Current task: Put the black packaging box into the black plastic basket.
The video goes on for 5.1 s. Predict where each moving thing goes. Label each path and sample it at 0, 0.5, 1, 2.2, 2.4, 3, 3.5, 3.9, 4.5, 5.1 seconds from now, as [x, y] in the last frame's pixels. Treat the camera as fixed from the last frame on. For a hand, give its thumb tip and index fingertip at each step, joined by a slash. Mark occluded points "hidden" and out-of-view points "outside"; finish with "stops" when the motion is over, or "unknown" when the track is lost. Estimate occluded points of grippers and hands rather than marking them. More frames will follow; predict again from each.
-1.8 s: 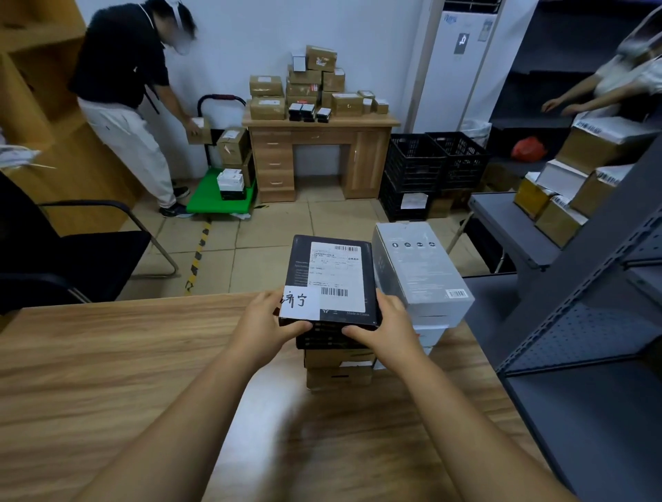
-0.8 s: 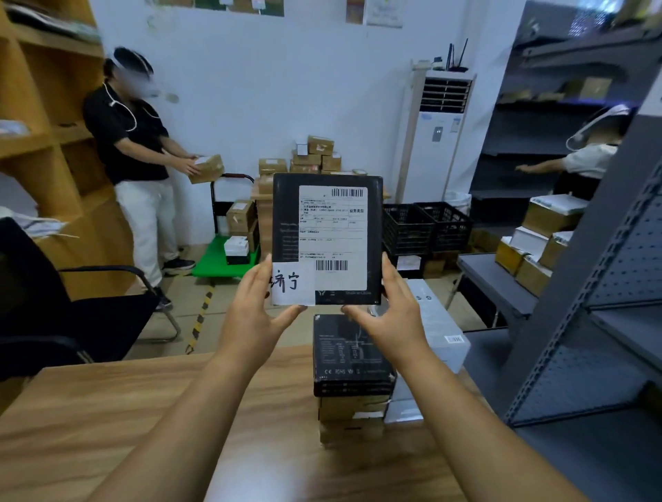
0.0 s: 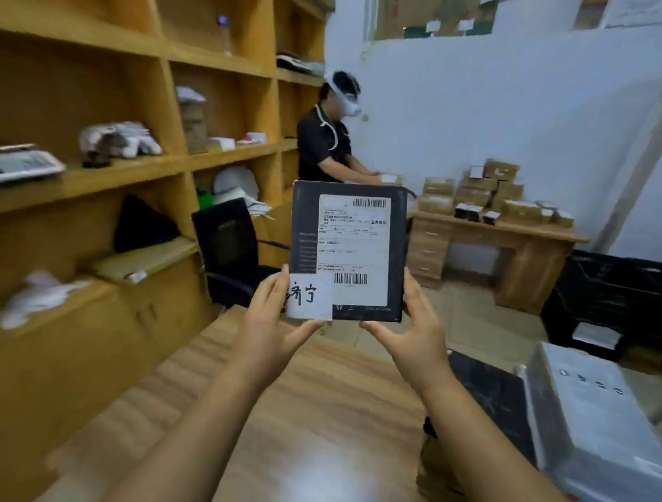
flat black box with shipping label: [346, 250] outside outside hidden hidden hidden hidden hidden hidden hidden
left hand: [321, 319]/[293, 261] outside outside unknown
right hand: [361, 320]/[399, 263] outside/[14, 299] outside unknown

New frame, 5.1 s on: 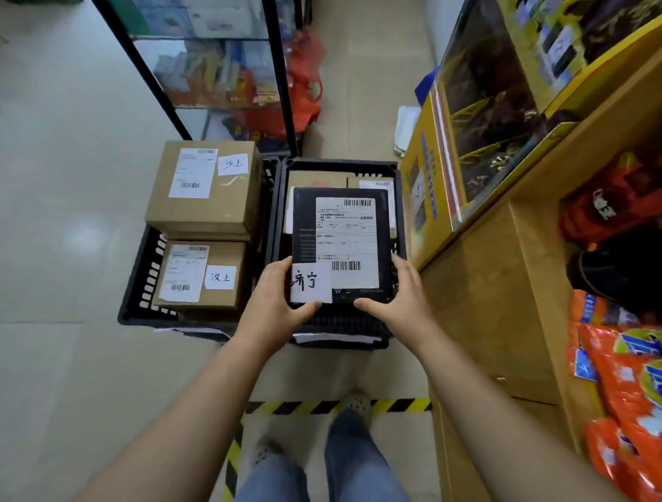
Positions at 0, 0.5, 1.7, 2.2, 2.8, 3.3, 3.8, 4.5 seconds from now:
flat black box with shipping label: [340, 245] [343, 266] [347, 295] [348, 294] [347, 296] [346, 293] [355, 297] [354, 295]
left hand: [320, 302]/[297, 256] [327, 304]/[311, 272] [330, 319]/[324, 283] [334, 314]/[330, 283] [333, 305]/[330, 285] [317, 277]/[308, 264] [316, 281]/[309, 268] [323, 286]/[316, 274]
right hand: [357, 299]/[389, 252] [354, 302]/[380, 269] [361, 323]/[366, 288] [368, 318]/[365, 286] [357, 308]/[367, 284] [328, 304]/[328, 282] [336, 309]/[331, 288] [356, 306]/[359, 277]

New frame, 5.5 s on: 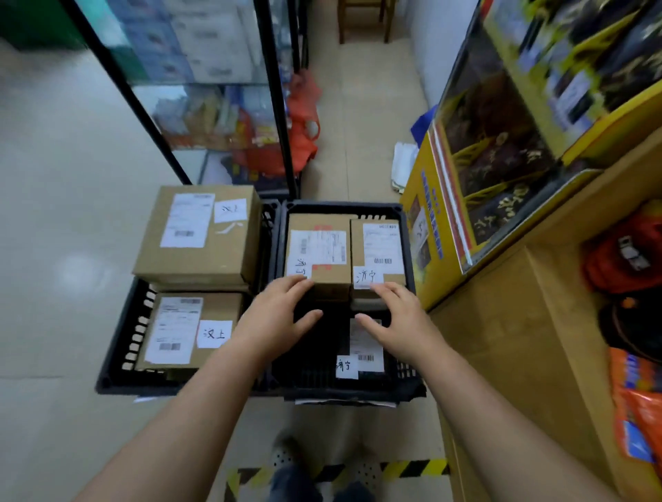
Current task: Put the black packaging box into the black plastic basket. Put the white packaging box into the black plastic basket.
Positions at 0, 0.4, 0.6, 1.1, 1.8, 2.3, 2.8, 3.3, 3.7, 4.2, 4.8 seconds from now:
left hand: [320, 310]/[311, 275] [407, 164]/[404, 96] [576, 186]/[610, 82] unknown
right hand: [358, 312]/[368, 280] [476, 198]/[507, 140] outside unknown

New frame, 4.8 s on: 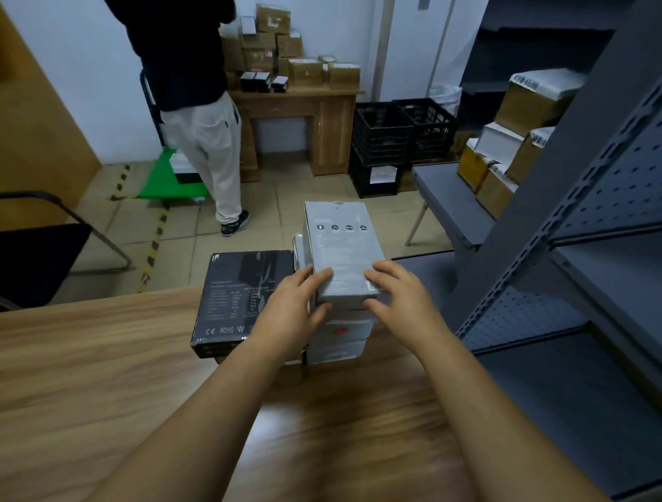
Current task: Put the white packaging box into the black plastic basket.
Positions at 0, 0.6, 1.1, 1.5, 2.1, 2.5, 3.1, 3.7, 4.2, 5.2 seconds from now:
tall white box with shipping label: [342, 254] [332, 253] [337, 253] [338, 262] [334, 261] [315, 168] [220, 78] [25, 100] hidden hidden
left hand: [329, 303]/[327, 263] [313, 299]/[306, 253] [328, 293]/[320, 244] [319, 307]/[308, 273] [314, 309]/[303, 263] [284, 264]/[263, 195] [178, 243]/[101, 125] [18, 295]/outside unknown
right hand: [364, 300]/[366, 270] [350, 298]/[362, 254] [356, 305]/[363, 273] [356, 319]/[366, 266] [339, 320]/[350, 270] [310, 265]/[355, 181] [222, 243]/[294, 108] [87, 279]/[112, 116] unknown

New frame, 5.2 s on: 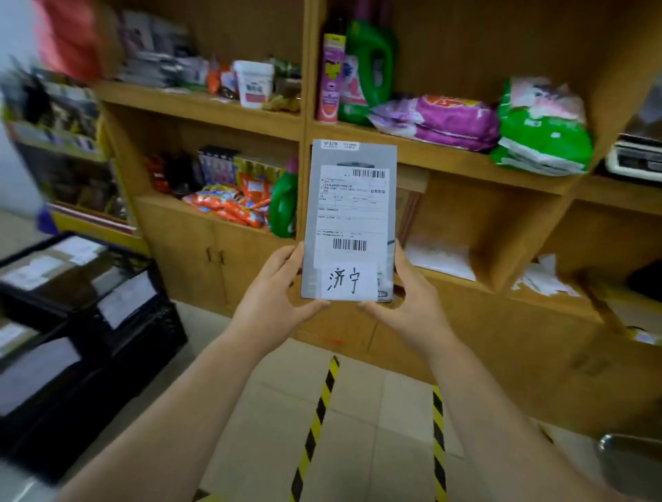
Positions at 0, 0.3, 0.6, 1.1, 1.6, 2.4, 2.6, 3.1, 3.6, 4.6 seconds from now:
tall white box with shipping label: [350, 221] [264, 178] [171, 204] outside [49, 158] [88, 147] [57, 153] [33, 174] [47, 198] [75, 262]
left hand: [327, 298]/[306, 236] [258, 251]/[224, 198] [188, 280]/[135, 231] [28, 278]/outside [74, 220]/[12, 185] [113, 191]/[65, 166] [84, 197]/[34, 172] [54, 209]/[11, 192] [67, 219]/[30, 211] [90, 274]/[61, 273]
right hand: [356, 298]/[393, 231] [283, 245]/[301, 183] [214, 263]/[205, 203] [63, 261]/[37, 195] [103, 206]/[88, 161] [129, 184]/[115, 149] [101, 188]/[86, 152] [70, 200]/[59, 170] [77, 214]/[70, 195] [105, 267]/[95, 256]

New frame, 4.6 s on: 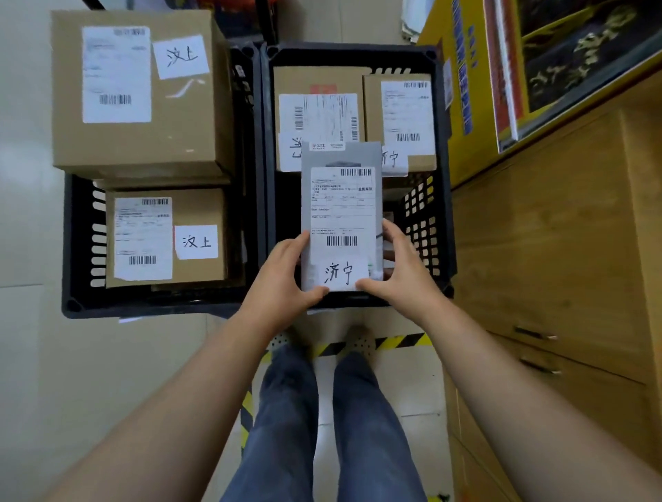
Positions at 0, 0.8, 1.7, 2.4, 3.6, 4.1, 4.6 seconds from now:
tall white box with shipping label: [341, 217] [337, 232] [328, 236] [327, 237] [320, 240] [327, 242] [321, 243]
left hand: [327, 288]/[304, 227] [328, 282]/[308, 238] [322, 266]/[307, 232] [315, 263]/[307, 229] [311, 263]/[298, 226] [329, 211]/[320, 192] [313, 206]/[310, 189]
right hand: [362, 284]/[381, 223] [353, 278]/[369, 227] [343, 273]/[350, 226] [340, 271]/[345, 227] [334, 269]/[334, 226] [332, 259]/[334, 221] [329, 264]/[334, 220]

